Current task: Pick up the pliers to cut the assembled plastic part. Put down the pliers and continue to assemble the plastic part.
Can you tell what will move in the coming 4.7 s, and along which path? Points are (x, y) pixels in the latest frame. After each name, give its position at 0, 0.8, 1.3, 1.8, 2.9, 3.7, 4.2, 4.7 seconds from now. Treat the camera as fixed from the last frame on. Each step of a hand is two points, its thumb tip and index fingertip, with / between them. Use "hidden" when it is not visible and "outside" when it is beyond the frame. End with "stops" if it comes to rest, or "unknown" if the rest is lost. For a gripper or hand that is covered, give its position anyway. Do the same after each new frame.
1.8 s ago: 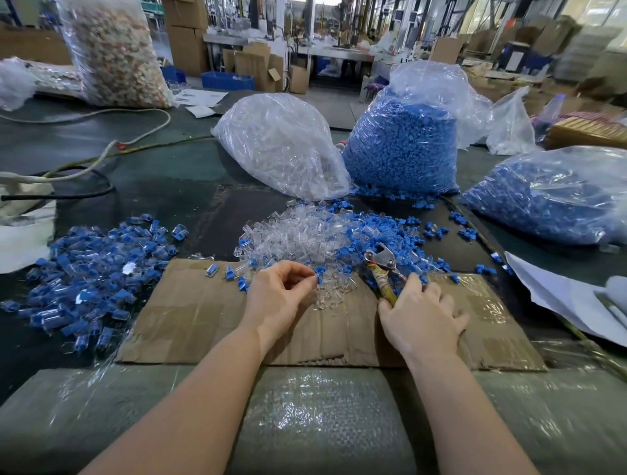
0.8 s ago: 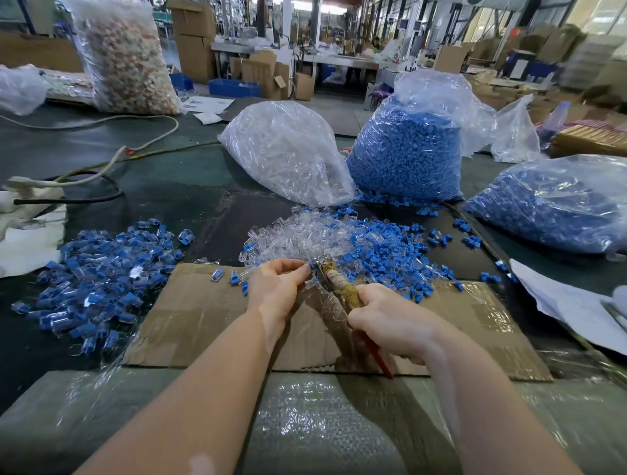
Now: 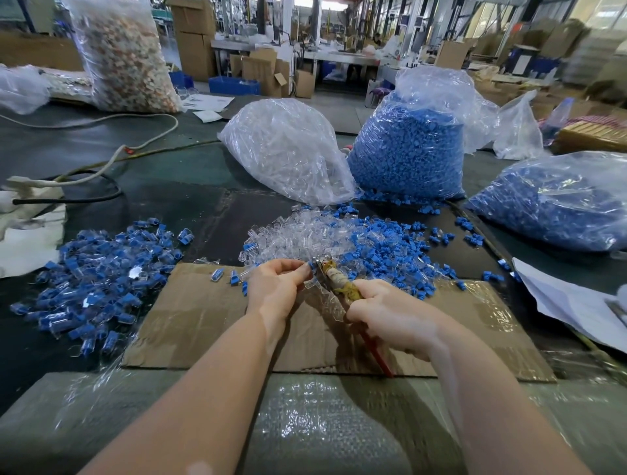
pliers with red and yellow handles: (351, 297) (351, 299) (350, 298) (353, 299) (408, 294) stops
left hand: (309, 267)/(308, 265) (311, 270)/(310, 268) (308, 270)/(309, 267) (308, 270)/(309, 266) (277, 274)/(278, 274) (328, 300)/(325, 285) (318, 291)/(317, 281) (313, 291)/(318, 277)
right hand: (347, 310)/(343, 312) (351, 308)/(345, 311) (351, 313)/(346, 318) (344, 317)/(332, 310) (372, 292)/(388, 264) (376, 285)/(365, 284) (331, 274)/(315, 257) (349, 272)/(333, 265)

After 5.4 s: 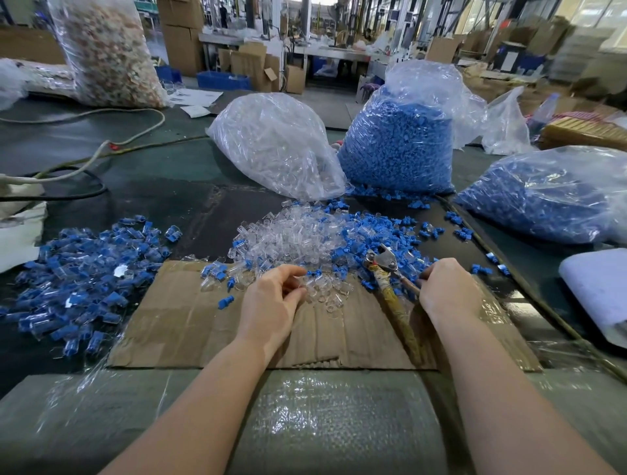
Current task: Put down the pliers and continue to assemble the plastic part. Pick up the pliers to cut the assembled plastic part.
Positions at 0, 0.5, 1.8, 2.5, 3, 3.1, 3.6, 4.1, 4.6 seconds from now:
pliers with red and yellow handles: (400, 287) (400, 287) (400, 287) (400, 287) (400, 287) (400, 287) (400, 287) (395, 286) (357, 283)
small blue and clear plastic part: hidden hidden (324, 272) (323, 280) (323, 284) (321, 284) (321, 280) (315, 273) (313, 268)
left hand: (304, 288)/(307, 267) (308, 281)/(310, 278) (312, 276)/(319, 270) (311, 276)/(315, 270) (316, 281)/(323, 276) (313, 279)/(321, 274) (316, 279)/(318, 274) (313, 276)/(313, 271) (308, 267)/(307, 265)
right hand: (423, 284)/(426, 279) (363, 263)/(356, 253) (330, 273)/(328, 274) (325, 287)/(331, 290) (322, 289)/(329, 295) (321, 288)/(327, 294) (322, 284)/(316, 274) (374, 286)/(409, 267) (343, 281)/(356, 300)

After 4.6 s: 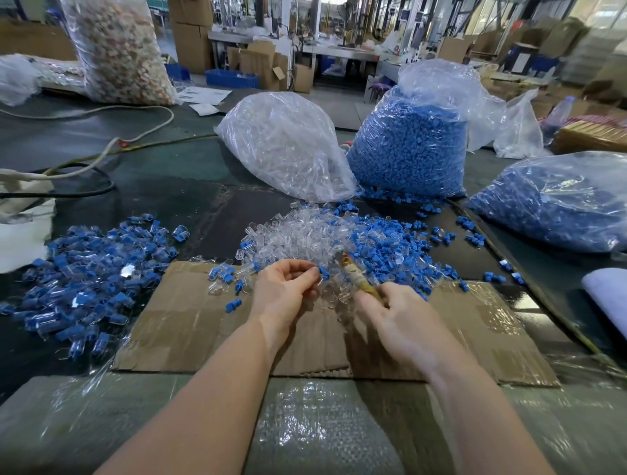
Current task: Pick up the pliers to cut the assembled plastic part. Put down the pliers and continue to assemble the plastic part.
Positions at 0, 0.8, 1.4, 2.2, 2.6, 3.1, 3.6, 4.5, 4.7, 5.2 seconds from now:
pliers with red and yellow handles: (368, 291) (352, 302) (358, 303) (357, 306) (408, 294) (414, 294) (422, 298) (430, 314) stops
left hand: (317, 272)/(317, 270) (310, 268)/(310, 268) (312, 271)/(312, 272) (309, 271)/(310, 269) (267, 252)/(272, 247) (207, 262)/(201, 256) (219, 277)/(223, 268) (327, 286)/(325, 283) (334, 301)/(328, 285) (332, 283)/(335, 282)
right hand: (354, 288)/(367, 308) (354, 318)/(359, 321) (355, 319)/(358, 321) (348, 326)/(334, 319) (392, 304)/(411, 262) (398, 305)/(418, 265) (404, 301)/(432, 270) (372, 286)/(359, 285) (384, 285)/(367, 289) (349, 279)/(338, 271)

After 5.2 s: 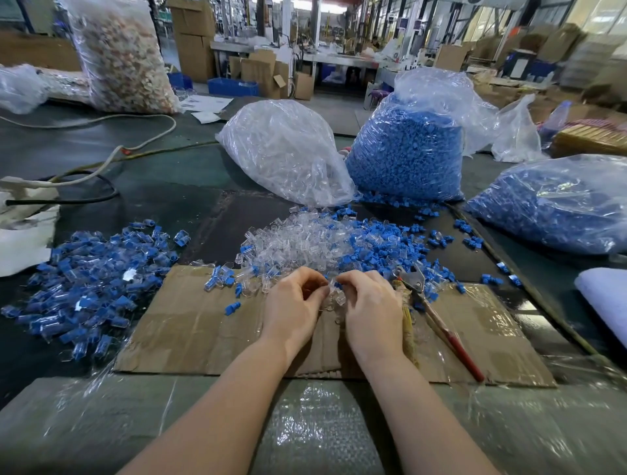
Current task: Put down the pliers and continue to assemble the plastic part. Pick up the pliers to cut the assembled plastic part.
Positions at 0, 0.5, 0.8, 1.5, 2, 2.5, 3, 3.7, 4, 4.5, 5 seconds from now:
pliers with red and yellow handles: (425, 313) (425, 313) (425, 313) (425, 313) (425, 313) (425, 313) (425, 313) (417, 311) (370, 297) (349, 311) (351, 310)
small blue and clear plastic part: (335, 284) (327, 285) (326, 286) (329, 290) (328, 291) (326, 291) (328, 292) (320, 280) (319, 278) (312, 276) (312, 274)
left hand: (329, 285)/(332, 284) (321, 283)/(326, 278) (318, 282)/(325, 278) (323, 288)/(332, 283) (328, 298)/(338, 292) (321, 286)/(330, 281) (326, 288)/(329, 282) (312, 280)/(314, 274) (308, 278)/(311, 274) (304, 274)/(306, 271) (305, 273)/(305, 271)
right hand: (347, 281)/(335, 273) (335, 289)/(330, 284) (334, 289)/(329, 285) (332, 293)/(330, 289) (333, 297)/(331, 292) (329, 295)/(323, 278) (328, 294)/(324, 281) (401, 309)/(427, 310) (360, 290)/(365, 310) (343, 328)/(335, 325) (351, 325)/(345, 324)

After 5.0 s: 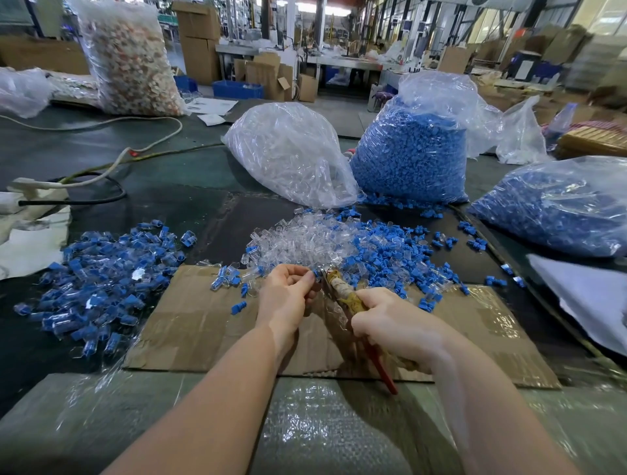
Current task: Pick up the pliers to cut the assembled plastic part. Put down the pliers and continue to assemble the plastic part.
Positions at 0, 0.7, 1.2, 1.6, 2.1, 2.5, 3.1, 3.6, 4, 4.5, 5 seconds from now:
pliers with red and yellow handles: (357, 309) (359, 309) (358, 311) (359, 312) (402, 302) (408, 307) (409, 308) (416, 310) stops
left hand: (310, 273)/(310, 271) (311, 274)/(312, 272) (312, 276)/(312, 274) (311, 278)/(313, 274) (300, 261)/(304, 264) (223, 264)/(226, 261) (246, 299)/(256, 288) (336, 298)/(340, 286) (347, 319)/(354, 301) (330, 289)/(337, 279) (321, 287)/(328, 283)
right hand: (356, 324)/(350, 323) (353, 322)/(348, 323) (351, 318)/(350, 324) (351, 319)/(353, 326) (380, 304)/(405, 272) (386, 304)/(414, 274) (385, 305)/(416, 276) (336, 303)/(332, 288) (358, 288)/(355, 286) (344, 274)/(340, 271) (345, 284)/(342, 281)

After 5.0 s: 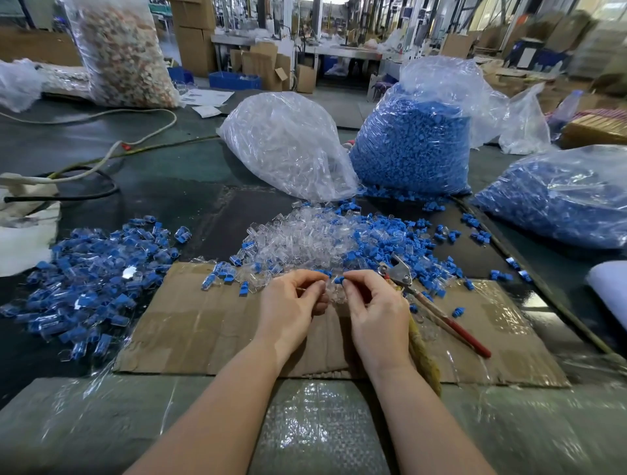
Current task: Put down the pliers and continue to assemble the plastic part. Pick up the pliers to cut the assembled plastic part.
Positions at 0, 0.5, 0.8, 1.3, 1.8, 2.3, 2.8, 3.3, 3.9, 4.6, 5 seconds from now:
pliers with red and yellow handles: (417, 308) (417, 308) (417, 308) (417, 308) (417, 308) (415, 306) (375, 292) (359, 304) stops
small blue and clear plastic part: (337, 280) (333, 284) (331, 287) (330, 288) (331, 288) (325, 277) (323, 274) (316, 271) stops
left hand: (319, 283)/(328, 279) (323, 286)/(331, 277) (322, 289)/(330, 283) (322, 286)/(330, 282) (327, 285)/(329, 284) (320, 280)/(322, 279) (314, 273)/(316, 273) (310, 270)/(311, 271) stops
right hand: (345, 281)/(341, 277) (335, 287)/(339, 294) (331, 291)/(334, 297) (331, 290)/(325, 278) (330, 294)/(326, 280) (387, 311)/(431, 304) (358, 285)/(376, 308) (357, 319)/(352, 319) (358, 319)/(352, 326) (356, 320)/(349, 325) (340, 318)/(337, 301)

